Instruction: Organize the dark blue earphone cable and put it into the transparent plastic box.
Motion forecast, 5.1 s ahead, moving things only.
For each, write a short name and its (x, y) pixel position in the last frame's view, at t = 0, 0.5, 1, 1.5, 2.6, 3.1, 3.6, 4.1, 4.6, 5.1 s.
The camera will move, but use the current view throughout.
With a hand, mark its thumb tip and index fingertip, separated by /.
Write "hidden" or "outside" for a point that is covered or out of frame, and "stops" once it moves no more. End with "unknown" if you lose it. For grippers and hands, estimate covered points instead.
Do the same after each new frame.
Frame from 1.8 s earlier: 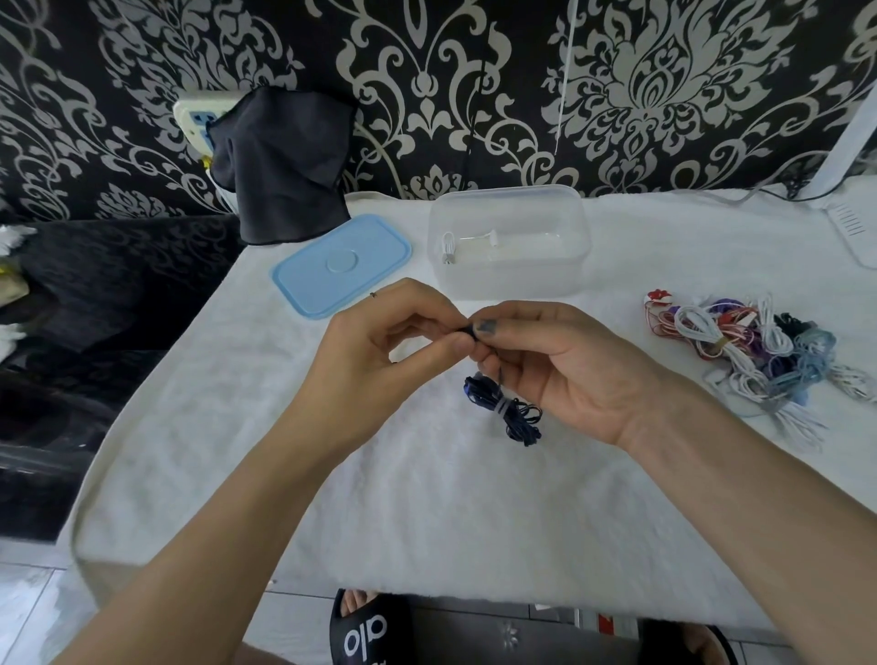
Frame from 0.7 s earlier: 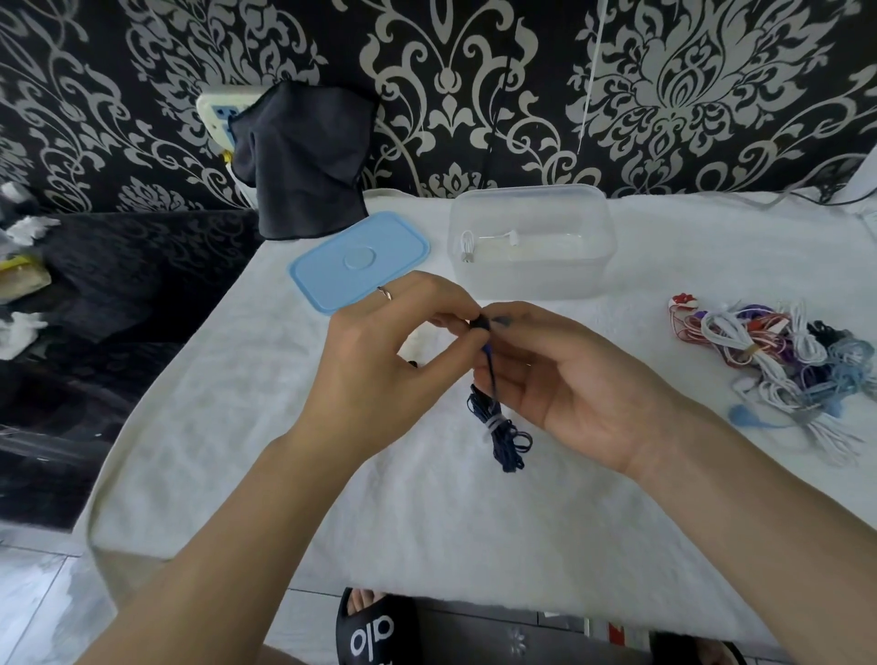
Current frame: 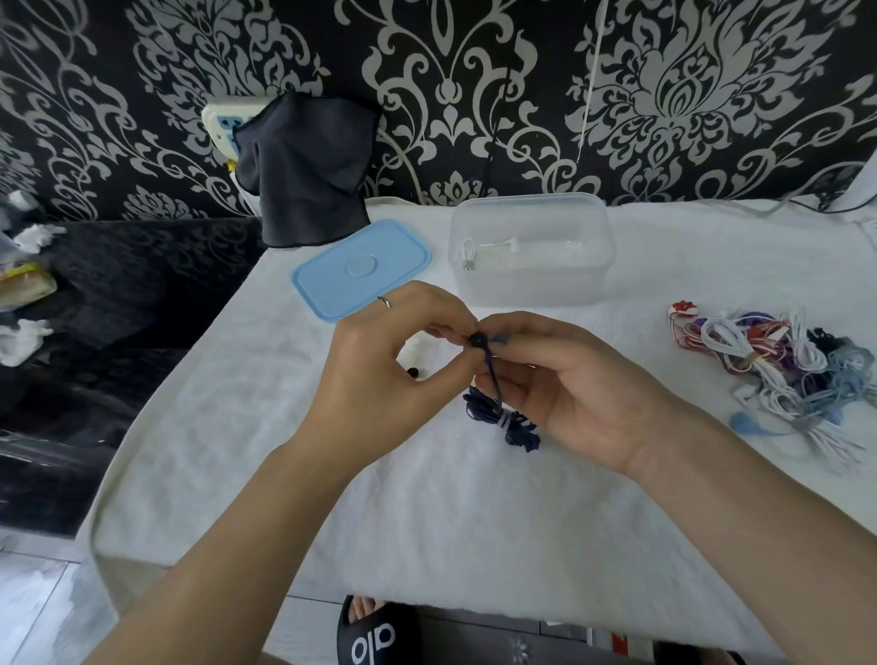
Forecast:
dark blue earphones: (503, 414) (508, 405) (510, 396) (472, 394) (489, 400) (494, 400) (494, 400) (495, 400) (500, 399) (506, 405)
black ear tip: (477, 339) (501, 311) (535, 311) hidden hidden hidden hidden hidden hidden hidden
black ear tip: (412, 372) hidden hidden hidden (412, 373) (441, 355) (456, 351) (458, 349) (465, 348) (472, 356)
left hand: (469, 350)/(469, 334) (455, 422)/(484, 380) (464, 383)/(472, 382) (443, 358)/(452, 369) (403, 382)/(414, 374) (438, 358)/(438, 356) (455, 362)/(451, 354) (460, 361)/(450, 352) (458, 357)/(464, 345) (464, 367)/(472, 357)
right hand: (487, 351)/(469, 334) (501, 331)/(494, 315) (531, 339)/(521, 317) (478, 380)/(454, 349) (486, 346)/(454, 340) (480, 343)/(467, 338) (484, 343)/(477, 339) (483, 344)/(478, 345) (484, 342)/(477, 346) (491, 351)/(483, 354)

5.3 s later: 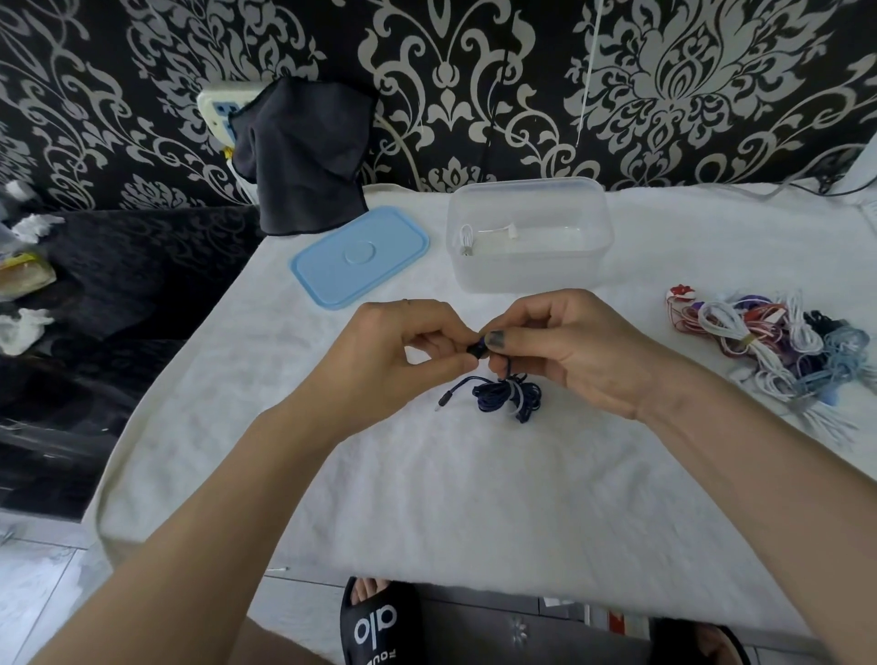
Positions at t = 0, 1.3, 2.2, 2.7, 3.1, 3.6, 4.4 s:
dark blue earphones: (506, 392) (483, 397) (488, 399) (481, 396) (476, 390) stops
black ear tip: (476, 350) (469, 328) (470, 322) (469, 317) (471, 312) (473, 306) hidden
left hand: (467, 362)/(473, 349) (454, 332)/(458, 334) (457, 328)/(463, 310) (459, 326)/(460, 310) (457, 322)/(457, 313) (461, 312)/(468, 298) (463, 309)/(478, 298)
right hand: (492, 343)/(481, 346) (484, 334)/(467, 330) (481, 322)/(471, 325) (482, 318)/(475, 325) (483, 314)/(476, 320) (484, 311)/(479, 308) (483, 310)/(484, 311)

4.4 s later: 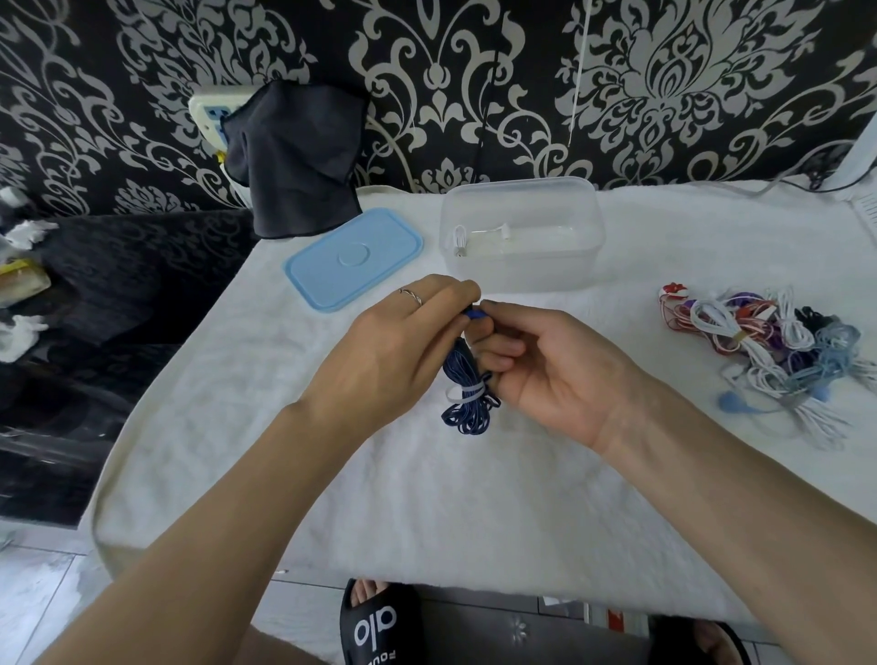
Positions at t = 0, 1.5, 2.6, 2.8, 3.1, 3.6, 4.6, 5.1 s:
dark blue earphones: (469, 388) (474, 384) (465, 404) (469, 401) (479, 369) (493, 161) (475, 249) (490, 238)
left hand: (455, 311)/(469, 300) (451, 313)/(452, 293) (448, 347)/(451, 349) (450, 356)/(455, 361) (438, 338)/(455, 359) (411, 200)/(428, 198) (440, 233)/(437, 208) (462, 247)/(459, 212)
right hand: (475, 312)/(476, 312) (476, 305)/(456, 302) (493, 401)/(474, 337) (472, 421)/(457, 360) (477, 385)/(485, 378) (478, 173)/(499, 188) (492, 227)/(479, 235) (583, 192)/(563, 162)

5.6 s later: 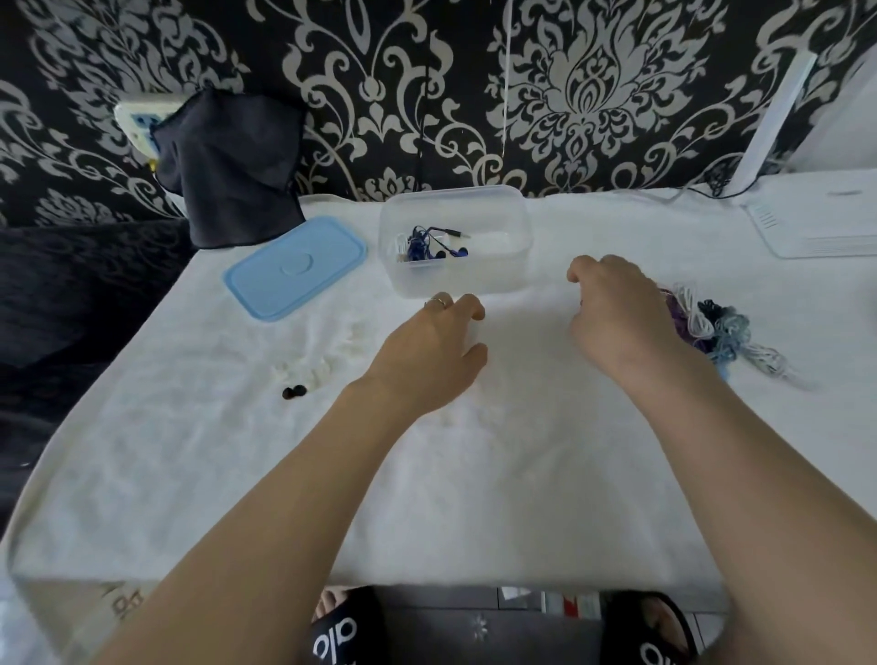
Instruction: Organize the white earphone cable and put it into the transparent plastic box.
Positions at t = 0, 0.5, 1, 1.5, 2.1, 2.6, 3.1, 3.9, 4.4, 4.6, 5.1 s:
white earphones with brown tie: hidden (500, 310) (471, 310) (434, 339) (439, 364) (428, 373) (433, 377) (440, 387) (441, 390) (434, 383) (426, 371)
white ear tip: hidden hidden hidden hidden hidden hidden hidden (318, 362) (330, 366) (333, 354) (382, 345)
left hand: (480, 343)/(477, 315) (497, 342)/(490, 308) (464, 307)/(463, 349) (427, 279)/(427, 353) (399, 346)/(420, 353) (393, 324)/(400, 341) (342, 359)/(342, 344) (313, 370)/(311, 355) (322, 375)/(319, 369) (324, 363)/(319, 362) (387, 354)/(372, 345)
right hand: (600, 310)/(581, 276) (494, 287)/(493, 252) (504, 279)/(498, 263) (433, 305)/(422, 331) (464, 351)/(424, 314) (420, 339)/(411, 335) (431, 357)/(411, 336) (436, 342)/(411, 349) (434, 337)/(421, 351) (427, 337)/(414, 339) (409, 331)/(399, 326)

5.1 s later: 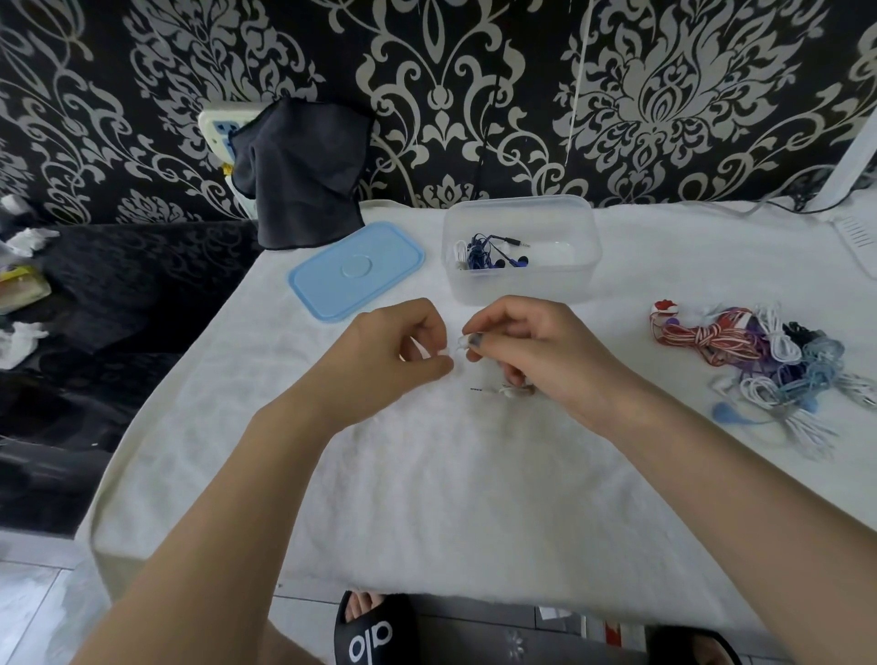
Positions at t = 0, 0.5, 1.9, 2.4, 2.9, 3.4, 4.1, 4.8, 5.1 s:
white earphones with brown tie: (506, 384) (512, 388) (534, 394) (534, 404) (515, 410) (501, 414) (501, 402) (509, 405) (508, 405)
white ear tip: (447, 352) (457, 351) (484, 356) (485, 369) (481, 350) (476, 340) (474, 332) (495, 326) (487, 325)
left hand: (450, 362)/(438, 352) (460, 366)/(450, 352) (482, 370)/(484, 348) (482, 388)/(476, 371) (480, 360)/(469, 356) (484, 353)/(476, 343) (416, 299)/(444, 317) (372, 360)/(372, 362) (378, 371)/(374, 364)
right hand: (476, 340)/(467, 335) (481, 337)/(474, 335) (496, 354)/(491, 354) (494, 367)/(485, 364) (491, 353)/(485, 359) (480, 350)/(467, 347) (483, 339)/(474, 336) (503, 341)/(478, 311) (500, 344)/(477, 326)

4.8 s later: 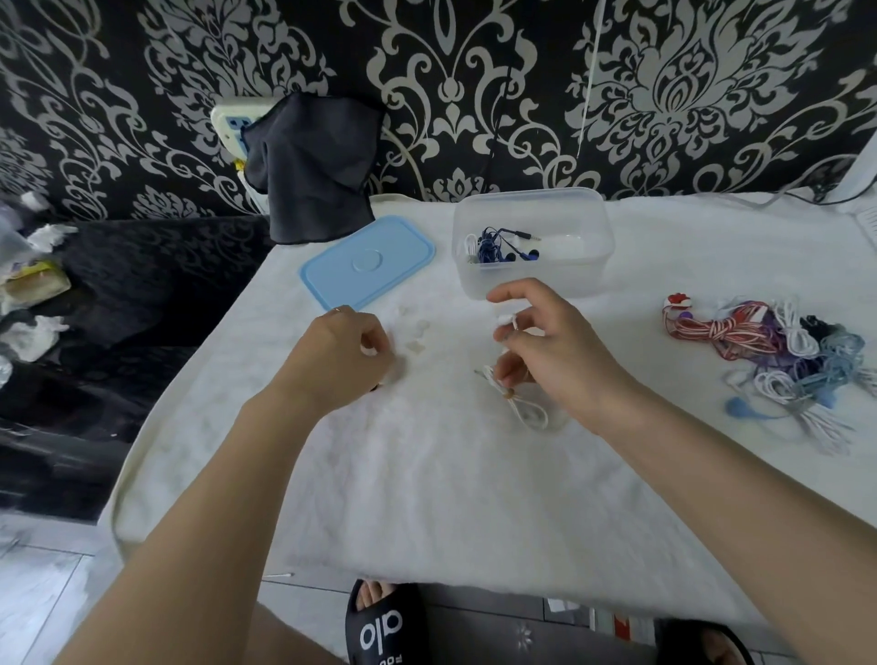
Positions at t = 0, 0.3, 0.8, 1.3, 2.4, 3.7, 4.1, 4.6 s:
white earphones with brown tie: (519, 398) (519, 398) (514, 378) (516, 375) (539, 362) (540, 369) (537, 370) (535, 379)
white ear tip: (506, 319) (498, 318) (505, 306) (504, 301) hidden hidden hidden hidden
white ear tip: (396, 362) (397, 361) hidden hidden (491, 310) (495, 314) (499, 311) (509, 314)
left hand: (383, 353)/(384, 355) (389, 364)/(385, 357) (437, 322)/(441, 331) (485, 318)/(488, 320) (487, 322)/(483, 316) (492, 329)/(488, 316) (486, 322)/(498, 309) (504, 323)/(505, 312)
right hand: (514, 334)/(488, 305) (510, 337)/(488, 319) (511, 326)/(501, 296) (509, 326)/(496, 290) (518, 300)/(518, 302) (513, 310)/(512, 314) (509, 310)/(511, 312) (516, 313)/(521, 315)

